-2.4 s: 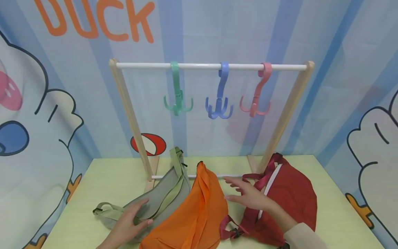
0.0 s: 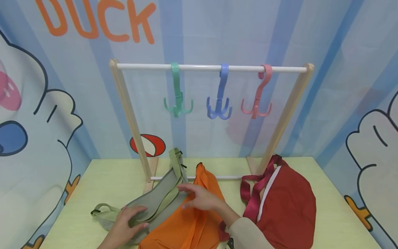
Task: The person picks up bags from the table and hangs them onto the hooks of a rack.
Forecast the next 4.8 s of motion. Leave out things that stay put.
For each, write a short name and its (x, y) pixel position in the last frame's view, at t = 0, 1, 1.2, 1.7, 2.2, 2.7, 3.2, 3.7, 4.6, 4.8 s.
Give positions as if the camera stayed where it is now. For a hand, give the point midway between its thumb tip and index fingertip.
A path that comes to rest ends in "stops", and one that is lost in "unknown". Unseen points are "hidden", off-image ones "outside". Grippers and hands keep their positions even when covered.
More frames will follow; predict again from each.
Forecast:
right hand: (180, 190) (173, 190) (172, 189) (171, 189) (173, 190) (174, 191) stops

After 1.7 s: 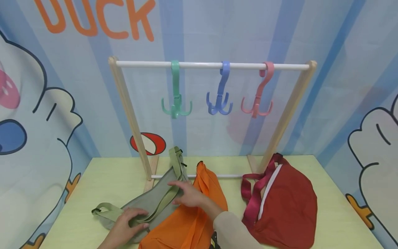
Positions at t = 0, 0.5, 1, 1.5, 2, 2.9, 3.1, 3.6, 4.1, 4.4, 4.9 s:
left hand: (153, 212) (152, 212) (152, 213) (152, 213) (152, 214) (151, 215) (150, 215) (149, 214) (148, 211) (147, 209) (147, 205)

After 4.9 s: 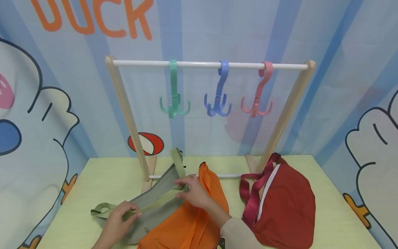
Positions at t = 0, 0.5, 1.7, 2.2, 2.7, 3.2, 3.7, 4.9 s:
left hand: (145, 206) (145, 203) (146, 196) (145, 194) (145, 188) (143, 184) (143, 180) (141, 160)
right hand: (176, 184) (177, 183) (179, 179) (181, 179) (182, 174) (181, 169) (183, 166) (182, 149)

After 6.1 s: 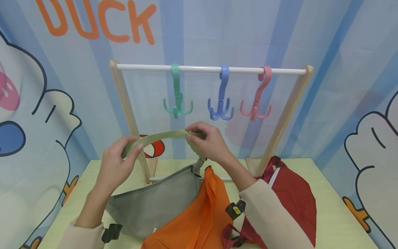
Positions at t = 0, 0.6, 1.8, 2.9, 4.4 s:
gray-green waist bag: (156, 203) (157, 200) (160, 194) (164, 187) (169, 180)
left hand: (146, 142) (148, 137) (153, 128) (157, 119) (162, 106)
right hand: (187, 133) (190, 129) (194, 121) (197, 112) (200, 102)

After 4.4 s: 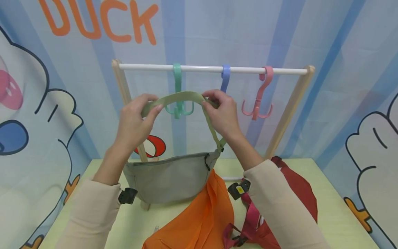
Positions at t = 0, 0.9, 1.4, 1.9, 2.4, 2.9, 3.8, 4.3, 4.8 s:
left hand: (163, 106) (166, 106) (165, 107) (165, 107) (165, 108) (165, 110) (163, 113) (161, 115) (161, 118)
right hand: (202, 101) (203, 99) (203, 99) (202, 99) (201, 100) (202, 102) (202, 106) (200, 108) (199, 110)

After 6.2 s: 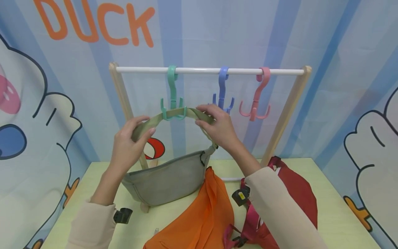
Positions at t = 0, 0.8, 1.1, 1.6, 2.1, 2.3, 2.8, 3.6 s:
left hand: (155, 124) (153, 127) (153, 127) (152, 126) (152, 128) (154, 131) (158, 136) (164, 148)
right hand: (196, 116) (199, 119) (200, 120) (202, 121) (202, 124) (202, 126) (205, 133) (208, 146)

